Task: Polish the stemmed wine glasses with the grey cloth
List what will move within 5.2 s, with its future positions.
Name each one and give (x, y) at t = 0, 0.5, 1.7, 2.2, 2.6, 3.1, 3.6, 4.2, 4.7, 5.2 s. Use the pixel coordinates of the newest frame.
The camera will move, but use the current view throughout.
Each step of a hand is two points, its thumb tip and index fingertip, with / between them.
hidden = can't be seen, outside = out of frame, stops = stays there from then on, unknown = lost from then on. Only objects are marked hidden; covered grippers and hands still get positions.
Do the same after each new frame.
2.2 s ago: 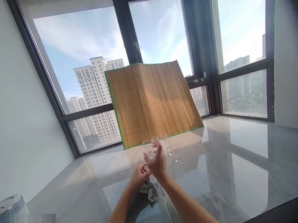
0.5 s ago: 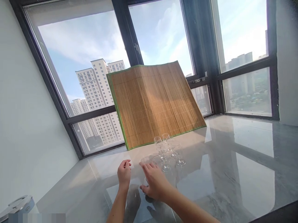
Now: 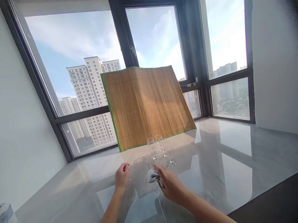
grey cloth: (153, 177) (185, 143) (181, 145) (181, 145) (181, 145) (180, 145) (180, 145) (180, 145) (180, 145) (177, 156)
clear stemmed wine glass: (156, 159) (156, 159) (137, 159) (126, 158) (128, 158) (134, 156) stops
clear stemmed wine glass: hidden hidden (155, 154) (155, 154) (155, 154) (155, 154) (153, 157) (130, 154) (129, 152) (129, 152)
left hand: (128, 166)/(130, 166) (136, 166)/(138, 168) (137, 165)/(138, 169) (126, 167)/(124, 164) (130, 168)/(130, 167) (148, 166)/(149, 161) (162, 170)/(161, 165) (141, 167)/(137, 168) (137, 169)/(130, 167) (172, 178)/(169, 167)
right hand: (163, 180)/(154, 165) (186, 145)/(189, 137) (182, 147)/(183, 138) (183, 146)/(184, 138) (183, 147)/(184, 138) (181, 147)/(182, 139) (181, 147)/(182, 139) (182, 147)/(183, 139) (182, 147)/(183, 139) (176, 157)/(174, 149)

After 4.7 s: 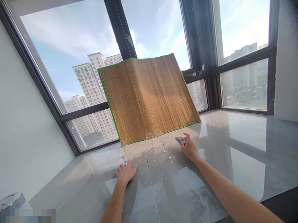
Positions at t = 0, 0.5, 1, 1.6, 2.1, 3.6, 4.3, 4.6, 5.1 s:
grey cloth: (180, 141) (176, 152) (168, 158) (174, 152) (173, 153) (161, 164) (168, 154) stops
clear stemmed wine glass: (169, 152) (170, 152) (159, 153) (132, 161) (120, 160) stops
clear stemmed wine glass: (164, 144) (164, 144) (164, 144) (164, 144) (164, 144) (150, 153) (134, 146) stops
left hand: (136, 164)/(130, 162) (168, 175)/(167, 163) (170, 177)/(170, 166) (146, 172)/(143, 168) (134, 177)/(129, 168) (154, 178)/(156, 168) (144, 159)/(140, 154) (142, 156)/(139, 152) (157, 157)/(156, 150)
right hand: (182, 143)/(183, 134) (175, 153)/(174, 144) (169, 162)/(167, 152) (174, 153)/(173, 146) (173, 153)/(173, 145) (164, 167)/(158, 155) (168, 155)/(167, 145) stops

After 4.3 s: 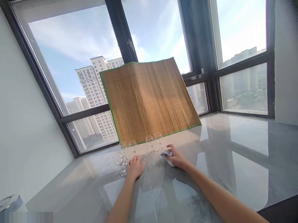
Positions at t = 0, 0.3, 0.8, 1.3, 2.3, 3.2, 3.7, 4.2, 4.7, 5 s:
grey cloth: (167, 157) (168, 155) (167, 156) (168, 156) (169, 155) (155, 161) (153, 164) (155, 161) (157, 155) (159, 155)
clear stemmed wine glass: (150, 143) (150, 143) (151, 143) (149, 155) (132, 149) stops
clear stemmed wine glass: (159, 141) (159, 141) (159, 141) (159, 141) (159, 141) (149, 147) (139, 156) (131, 158) stops
left hand: (143, 162)/(139, 157) (142, 159)/(138, 155) (157, 160)/(156, 153) (164, 168)/(163, 161) (144, 165)/(139, 163) (146, 167)/(151, 163) (145, 170)/(148, 165) (141, 175)/(138, 166) (152, 174)/(152, 183) (137, 168)/(136, 175)
right hand: (168, 158)/(166, 148) (168, 157)/(166, 147) (168, 157)/(166, 147) (169, 158)/(166, 148) (170, 156)/(168, 144) (158, 161)/(153, 147) (155, 164)/(150, 151) (155, 162)/(152, 150) (160, 157)/(157, 146) (162, 157)/(159, 145)

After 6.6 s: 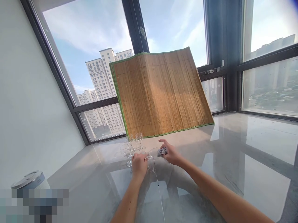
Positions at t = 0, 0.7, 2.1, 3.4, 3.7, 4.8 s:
clear stemmed wine glass: (150, 155) (156, 155) (147, 147) (153, 155) (151, 154) (166, 140)
left hand: (147, 159)/(149, 159) (152, 160)/(151, 164) (151, 150)/(153, 155) (161, 159)/(160, 162) (156, 160)/(155, 166) (128, 157)/(120, 156)
right hand: (164, 156)/(159, 142) (165, 149)/(161, 141) (164, 150)/(166, 142) (160, 152)/(162, 143) (160, 155)/(158, 145) (166, 149)/(170, 139)

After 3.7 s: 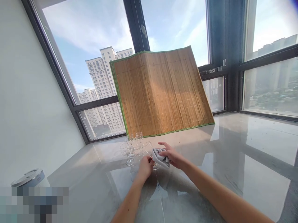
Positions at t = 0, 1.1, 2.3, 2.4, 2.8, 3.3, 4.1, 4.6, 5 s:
grey cloth: (161, 157) (167, 150) (170, 148) (170, 148) (165, 147) (157, 152) (164, 148) (164, 150) (165, 146)
clear stemmed wine glass: (126, 153) (126, 153) (137, 148) (138, 148) (141, 149) (152, 156) (156, 153) (155, 154) (150, 149)
clear stemmed wine glass: (151, 154) (166, 139) (168, 135) stops
left hand: (156, 160)/(155, 165) (128, 156)/(119, 155) (143, 158)/(144, 153) (144, 157)/(145, 153) (146, 155)/(143, 149) (152, 161)/(153, 156) (153, 158)/(153, 150) (152, 159)/(152, 150) (149, 154)/(147, 149)
right hand: (160, 154)/(159, 144) (167, 148)/(170, 138) (171, 146)/(175, 140) (172, 146)/(175, 140) (168, 146)/(168, 137) (163, 152)/(157, 142) (166, 140)/(165, 137) (163, 146)/(167, 141) (166, 146)/(168, 138)

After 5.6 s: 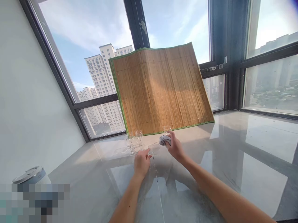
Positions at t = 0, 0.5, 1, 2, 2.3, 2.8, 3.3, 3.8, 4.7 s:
grey cloth: (164, 141) (164, 152) (165, 150) (158, 154) (157, 156) (157, 156) (158, 154) (166, 146) (168, 145)
clear stemmed wine glass: (154, 148) (156, 154) (157, 155) (146, 146) (144, 146) (151, 152) (152, 151) (155, 150) (155, 150)
left hand: (149, 155)/(151, 149) (153, 160)/(154, 157) (159, 161)/(156, 168) (151, 149)/(150, 152) (152, 150)/(150, 151) (156, 156)/(156, 154) (143, 152)/(145, 152) (144, 154)/(143, 149) (141, 155)/(141, 159)
right hand: (166, 142)/(165, 133) (164, 152)/(161, 144) (165, 150)/(161, 140) (158, 152)/(157, 141) (156, 154)/(156, 143) (156, 153)/(157, 141) (158, 151)/(159, 142) (168, 144)/(175, 137) (170, 143)/(178, 135)

